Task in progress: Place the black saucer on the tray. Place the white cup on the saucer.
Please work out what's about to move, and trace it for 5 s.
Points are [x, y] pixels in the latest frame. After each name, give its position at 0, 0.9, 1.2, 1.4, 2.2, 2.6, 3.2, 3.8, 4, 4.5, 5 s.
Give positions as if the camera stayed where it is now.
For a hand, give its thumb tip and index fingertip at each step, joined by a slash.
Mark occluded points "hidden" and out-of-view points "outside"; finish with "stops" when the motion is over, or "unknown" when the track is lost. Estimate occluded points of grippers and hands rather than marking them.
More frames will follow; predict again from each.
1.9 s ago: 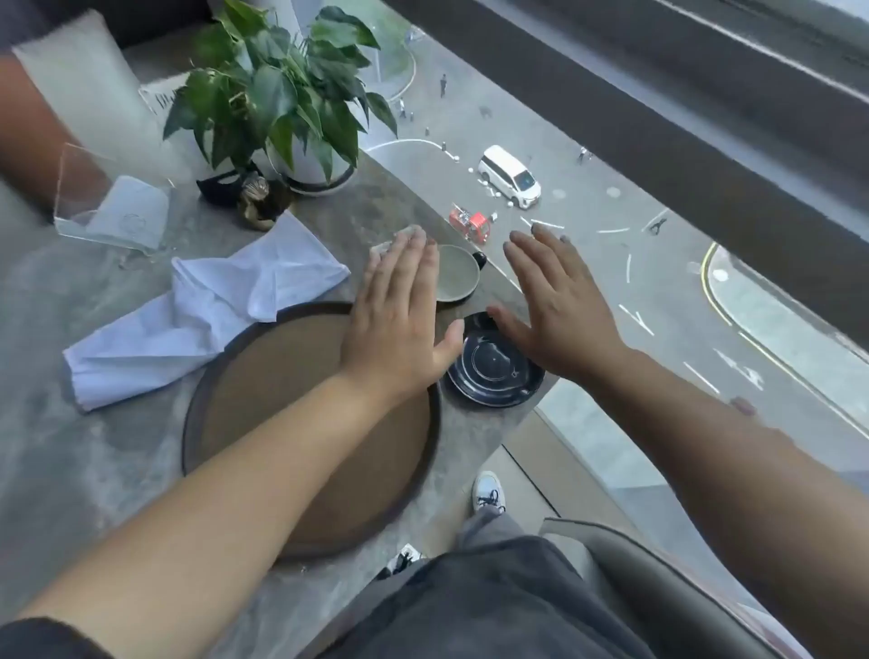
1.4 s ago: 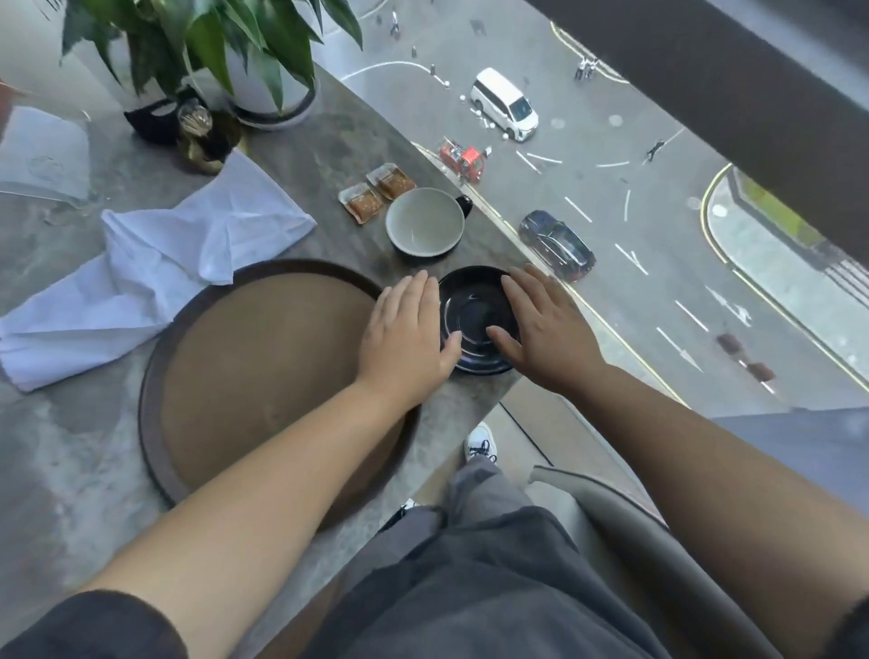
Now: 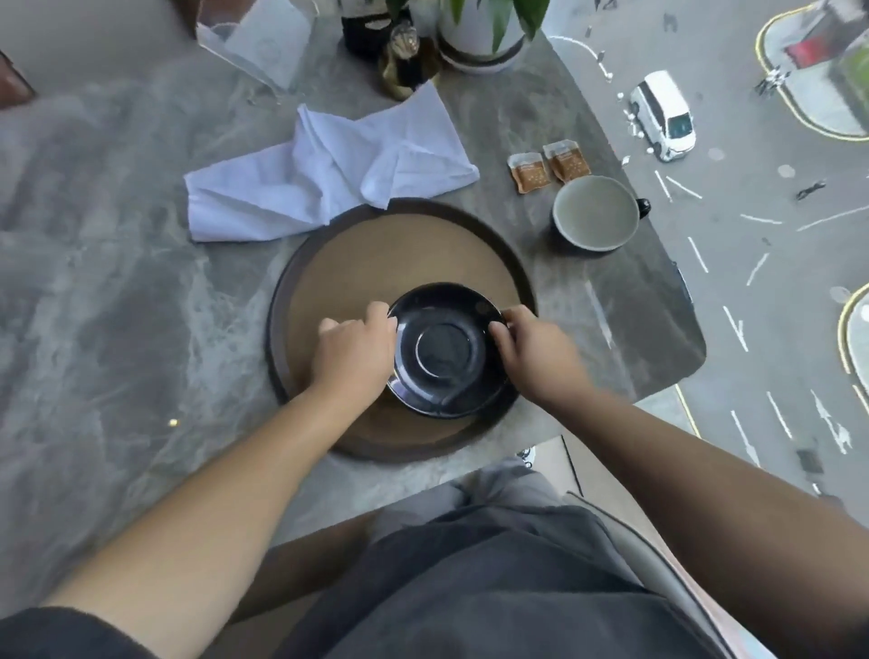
black saucer: [444, 349] [370, 386] [370, 386] [380, 414] stops
cup with white interior: [595, 215] [595, 215] [595, 215] [595, 215] [595, 215] [595, 215] [593, 215] [470, 252] [409, 293] [358, 385] [354, 388]
left hand: [384, 319]/[371, 325] [308, 372]/[299, 381] [306, 370]/[293, 364] [328, 351]/[310, 324] [550, 278]/[526, 203] [582, 263]/[561, 181] [580, 252]/[561, 177] [462, 298]/[423, 215] [407, 339]/[361, 260] [357, 432]/[307, 357] [351, 434]/[302, 361]
right hand: [493, 321]/[500, 324] [403, 357]/[420, 353] [399, 358]/[421, 349] [423, 346]/[440, 313] [589, 268]/[630, 217] [604, 265]/[644, 186] [602, 264]/[619, 196] [489, 303]/[497, 217] [435, 341]/[436, 253] [389, 429]/[387, 343] [380, 433]/[391, 352]

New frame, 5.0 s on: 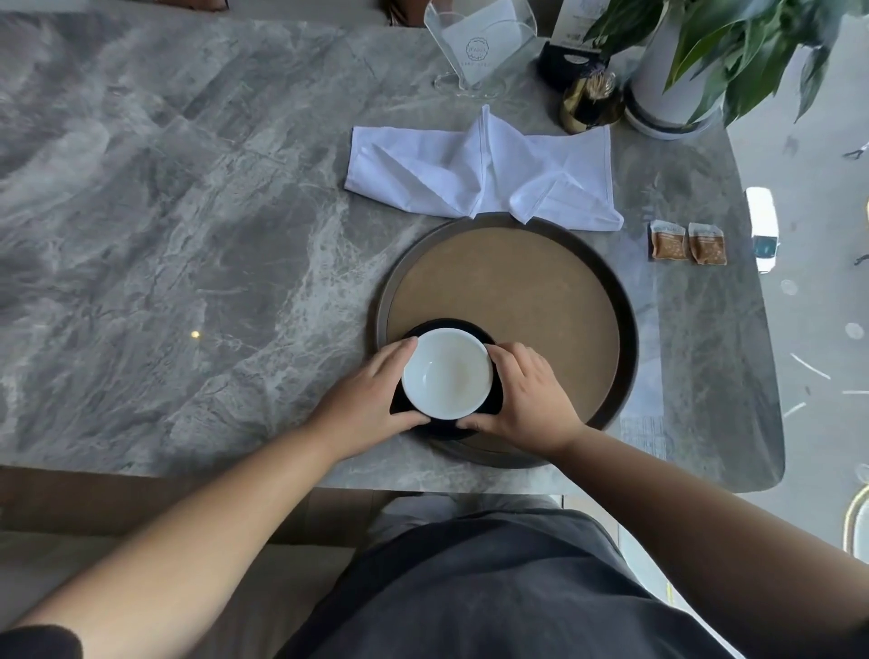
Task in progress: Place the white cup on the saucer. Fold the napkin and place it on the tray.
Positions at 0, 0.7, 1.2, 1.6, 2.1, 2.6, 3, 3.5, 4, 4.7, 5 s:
white cloth napkin: [485, 171] [485, 171] [485, 171] [485, 171] [486, 161] [502, 145] [509, 195] [503, 268] [499, 277] [498, 277] [508, 267]
left hand: [430, 414]/[412, 331] [431, 416]/[416, 327] [429, 316]/[420, 257] [468, 235]/[463, 183] [449, 195]/[456, 186] [394, 152]/[398, 159] [305, 209]/[319, 222] [326, 193]/[333, 200] [363, 193]/[359, 206] [371, 227]/[347, 237] [370, 228]/[362, 228]
right hand: [456, 424]/[488, 354] [457, 424]/[489, 347] [498, 285]/[527, 236] [526, 242]/[543, 205] [543, 202]/[542, 203] [640, 152]/[633, 155] [737, 234]/[722, 246] [691, 229]/[688, 258] [643, 221]/[644, 240] [618, 260]/[634, 276] [639, 219]/[638, 230]

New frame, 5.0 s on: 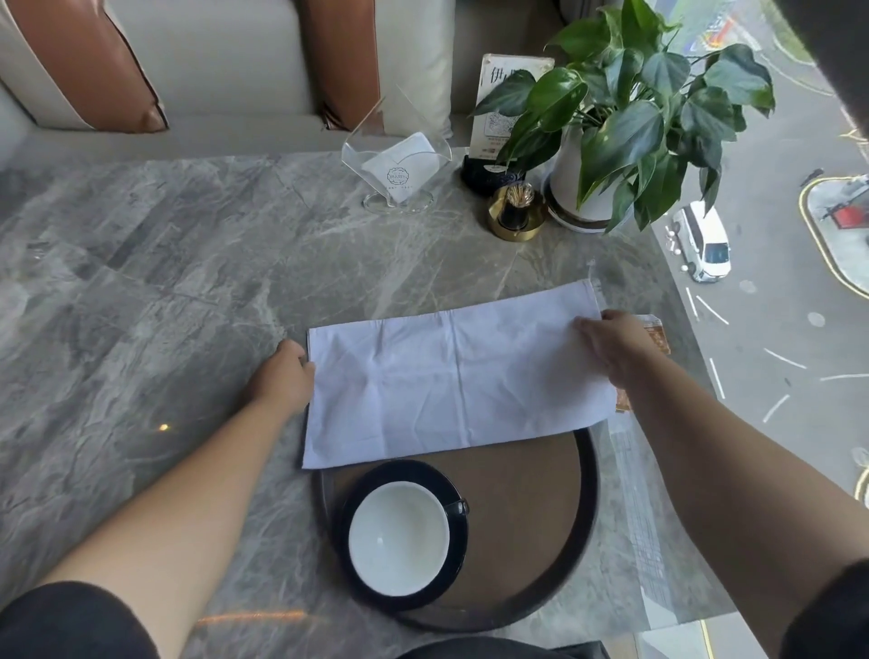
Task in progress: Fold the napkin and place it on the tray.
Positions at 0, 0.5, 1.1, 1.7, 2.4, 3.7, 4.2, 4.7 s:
white cloth napkin: [458, 380] [468, 373] [375, 381] [388, 373] [383, 381] [436, 348] [461, 318] [466, 287]
left hand: [309, 362]/[301, 362] [373, 376]/[367, 338] [307, 390]/[296, 366] [293, 404]/[294, 398] [317, 395]/[308, 370] [332, 364]/[328, 342] [501, 402]/[472, 379] [377, 274]/[379, 271]
right hand: [576, 324]/[579, 332] [591, 326]/[592, 319] [350, 291]/[355, 286] [310, 367]/[328, 368] [443, 358]/[461, 370] [517, 301]/[500, 288] [541, 271]/[536, 271] [554, 268]/[552, 262]

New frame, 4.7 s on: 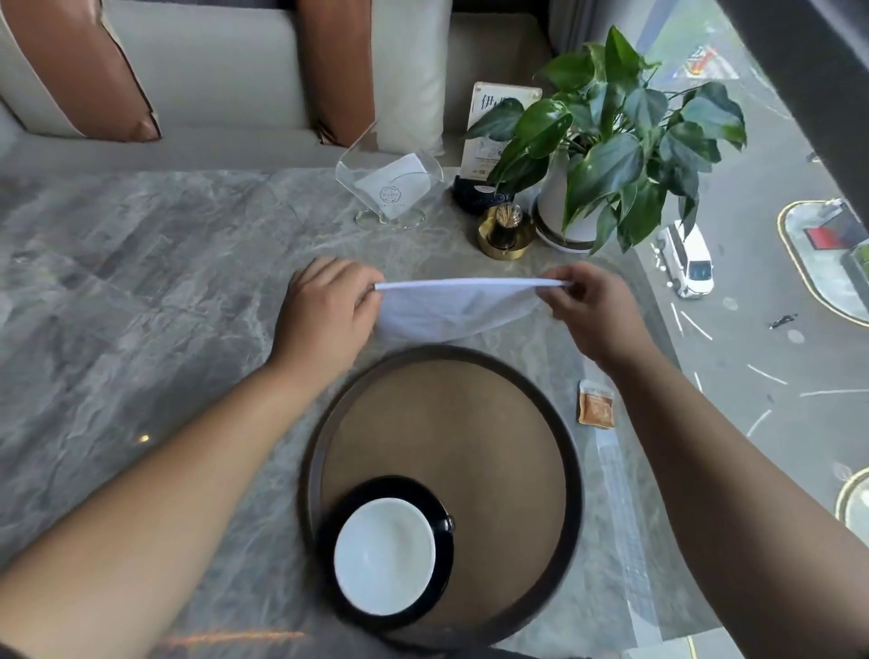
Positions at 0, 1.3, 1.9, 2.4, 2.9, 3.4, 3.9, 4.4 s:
white cloth napkin: [455, 306] [454, 393] [470, 390] [481, 365] [474, 350] [448, 376] [464, 374] [452, 383]
left hand: [368, 292]/[370, 290] [376, 378]/[369, 358] [434, 416]/[439, 385] [453, 414]/[457, 394] [434, 402]/[454, 376] [422, 404]/[436, 374] [427, 397]/[444, 373] [414, 400]/[432, 372]
right hand: [540, 289]/[538, 283] [508, 360]/[517, 374] [508, 375]/[518, 380] [500, 308]/[493, 298] [475, 287]/[478, 276] [462, 395]/[460, 380] [452, 417]/[457, 407] [489, 379]/[492, 379]

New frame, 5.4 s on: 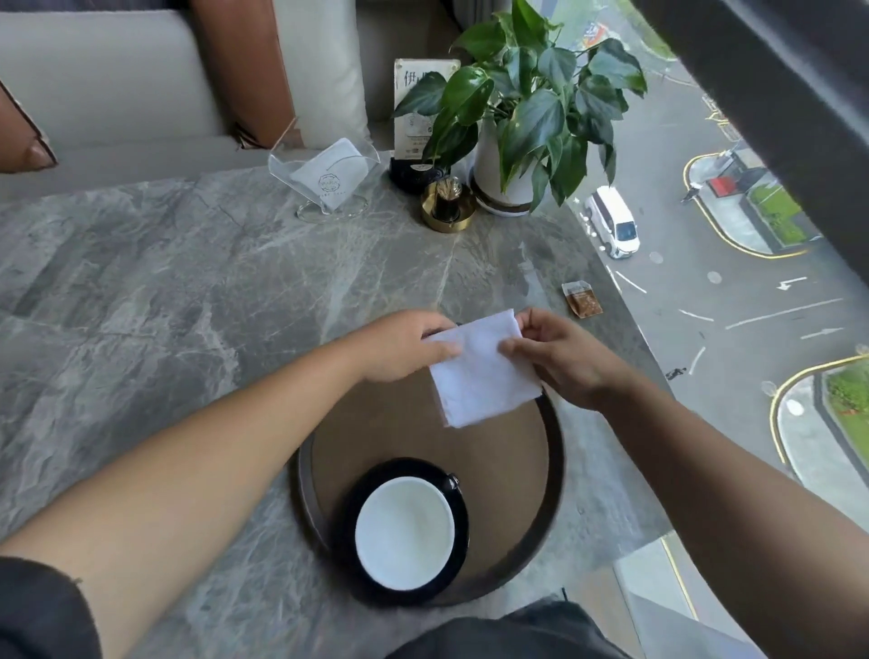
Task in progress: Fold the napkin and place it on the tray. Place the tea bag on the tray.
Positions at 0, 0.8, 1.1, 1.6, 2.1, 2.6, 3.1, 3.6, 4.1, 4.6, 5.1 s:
white cloth napkin: [482, 368] [501, 458] [499, 465] [501, 478] stops
brown tea bag packet: [558, 351] [558, 351] [558, 351] [558, 351] [558, 351] [556, 351] [586, 297] [579, 299] [560, 309] [515, 371] [501, 386]
brown tea bag packet: [582, 300] [582, 300] [582, 300] [582, 300] [582, 300] [582, 300] [582, 300] [577, 296] [557, 306] [512, 367] [498, 381]
left hand: [460, 346]/[463, 336] [472, 436]/[451, 436] [472, 440]/[455, 439] [473, 447]/[461, 441] [478, 401]/[470, 380] [459, 399]/[452, 352] [457, 399]/[450, 353] [457, 399]/[450, 352] [481, 340]/[476, 324] [494, 360]/[496, 358] [479, 373]/[483, 376]
right hand: [499, 342]/[503, 338] [531, 458]/[548, 471] [540, 460]/[555, 471] [542, 475]/[555, 483] [578, 363]/[585, 371] [559, 345]/[570, 349] [591, 297]/[598, 294] [585, 297]/[586, 294] [561, 309]/[576, 305] [515, 368]/[527, 360] [503, 374]/[508, 379]

